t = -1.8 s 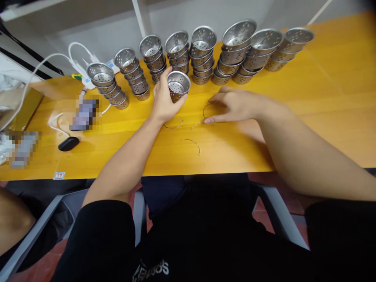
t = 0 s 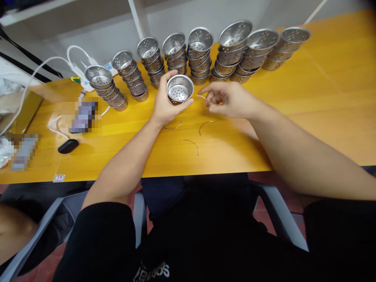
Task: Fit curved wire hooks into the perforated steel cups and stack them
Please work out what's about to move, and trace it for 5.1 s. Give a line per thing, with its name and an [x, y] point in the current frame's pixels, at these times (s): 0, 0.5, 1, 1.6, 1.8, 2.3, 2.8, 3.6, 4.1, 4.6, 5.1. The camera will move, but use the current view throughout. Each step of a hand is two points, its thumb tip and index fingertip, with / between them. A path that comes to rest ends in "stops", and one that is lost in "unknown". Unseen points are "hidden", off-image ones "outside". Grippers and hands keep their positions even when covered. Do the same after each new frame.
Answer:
perforated steel cup: [180, 89] [180, 88] [182, 93] [192, 98] [192, 98] [191, 100] [192, 100] [187, 96] [189, 95] [170, 80] [175, 87]
curved wire hook: [200, 96] [203, 89] [204, 84] [201, 89] [200, 90] [194, 102] [194, 103] [189, 99] [189, 101] hidden hidden
left hand: [189, 101]/[176, 72] [189, 98]/[178, 71] [192, 102]/[181, 80] [203, 114]/[193, 85] [204, 114]/[193, 85] [198, 114]/[195, 91] [201, 114]/[196, 91] [196, 109]/[188, 83] [200, 108]/[190, 83] [179, 90]/[164, 71] [184, 97]/[172, 77]
right hand: [205, 114]/[202, 102] [197, 95]/[201, 93] [199, 85]/[200, 84] [192, 91]/[194, 88] [189, 91]/[193, 85] [195, 98]/[195, 96] [197, 109]/[204, 100] [195, 106]/[193, 100] [193, 109]/[189, 102] [196, 99]/[199, 90] [194, 103]/[195, 99]

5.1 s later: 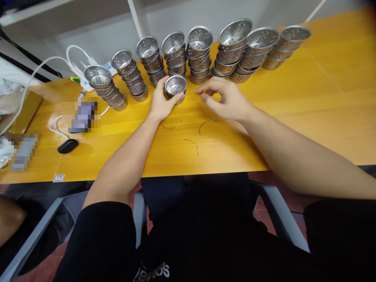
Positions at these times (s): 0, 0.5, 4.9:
left hand: [184, 96]/[172, 76] [184, 97]/[173, 78] [191, 98]/[178, 62]

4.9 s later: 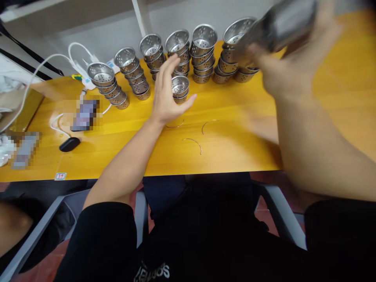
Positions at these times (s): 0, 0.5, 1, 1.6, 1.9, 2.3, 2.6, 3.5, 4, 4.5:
perforated steel cup: hidden [193, 93] [171, 76] [175, 77] [177, 80] stops
perforated steel cup: hidden [214, 77] [226, 78] [235, 79] [236, 79] [238, 79] [238, 79] [238, 79] [238, 79] hidden
perforated steel cup: hidden [200, 86] [215, 89] [227, 91] [229, 92] [232, 92] [234, 92] hidden hidden hidden
curved wire hook: [206, 122] [206, 122] [206, 122] [206, 122] [206, 122] [206, 122] [205, 126] [200, 112] [202, 90] [207, 84]
left hand: [195, 97]/[182, 59] [202, 108]/[195, 71] [179, 90]/[159, 54] [179, 89]/[161, 57] [183, 94]/[164, 60] [186, 93]/[167, 55] [185, 93]/[166, 56] [183, 95]/[165, 59] [184, 93]/[166, 55] [185, 95]/[167, 60]

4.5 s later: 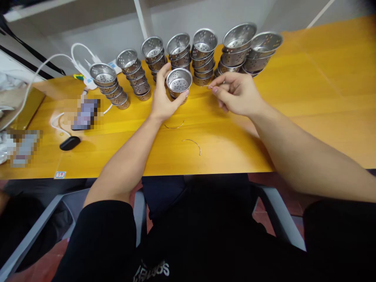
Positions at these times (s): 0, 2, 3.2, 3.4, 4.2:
perforated steel cup: [179, 81] [188, 91] [191, 92] [192, 93] [194, 96]
curved wire hook: [207, 87] [210, 80] [210, 79] [209, 81] [207, 84]
left hand: [185, 97]/[169, 62] [195, 103]/[186, 77] [194, 103]/[188, 79] [196, 104]/[189, 81] [198, 112]/[194, 85]
right hand: [206, 89]/[209, 91] [215, 82]/[211, 83] [215, 82]/[210, 84] [208, 84]/[210, 87] [202, 87]/[210, 88]

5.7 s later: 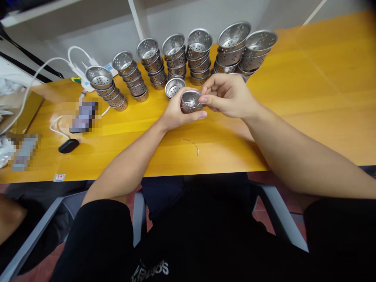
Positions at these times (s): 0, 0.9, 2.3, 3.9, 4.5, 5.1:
perforated steel cup: [192, 102] [189, 98] [173, 84] [164, 81] stops
perforated steel cup: hidden hidden [235, 79] hidden [190, 85] [198, 100]
curved wire hook: [193, 142] [193, 142] [193, 142] [193, 142] [193, 142] [206, 124]
left hand: [198, 118]/[197, 93] [196, 112]/[191, 87] [182, 98]/[168, 73] [191, 96]/[184, 68] [193, 104]/[183, 68] [200, 113]/[197, 85]
right hand: [196, 107]/[202, 97] [194, 98]/[199, 94] [194, 100]/[194, 98] unknown

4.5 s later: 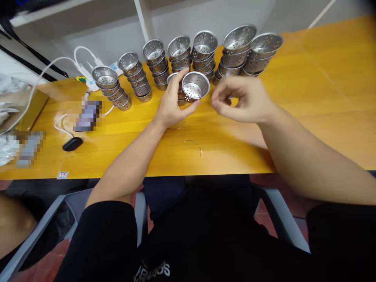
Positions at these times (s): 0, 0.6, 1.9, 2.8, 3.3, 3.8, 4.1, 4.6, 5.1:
perforated steel cup: [195, 86] [203, 101] [191, 101] [195, 101] [195, 101] [195, 102] [198, 103] [193, 103] [194, 102]
curved wire hook: [196, 143] [209, 125] [208, 102] [203, 93] [203, 93] [203, 94] [202, 95] [199, 99] [197, 103]
left hand: [198, 105]/[189, 70] [204, 114]/[201, 87] [194, 112]/[189, 90] [203, 114]/[194, 93] [205, 115]/[195, 94] [206, 114]/[195, 94] [210, 116]/[198, 95] [201, 104]/[197, 98] [205, 114]/[198, 95]
right hand: [204, 110]/[210, 105] [220, 125]/[220, 127] [208, 111]/[211, 106] [197, 96]/[198, 99] [195, 97]/[198, 98] [195, 97]/[199, 98] [193, 98]/[198, 95] [201, 102]/[202, 100] [199, 106]/[205, 101]

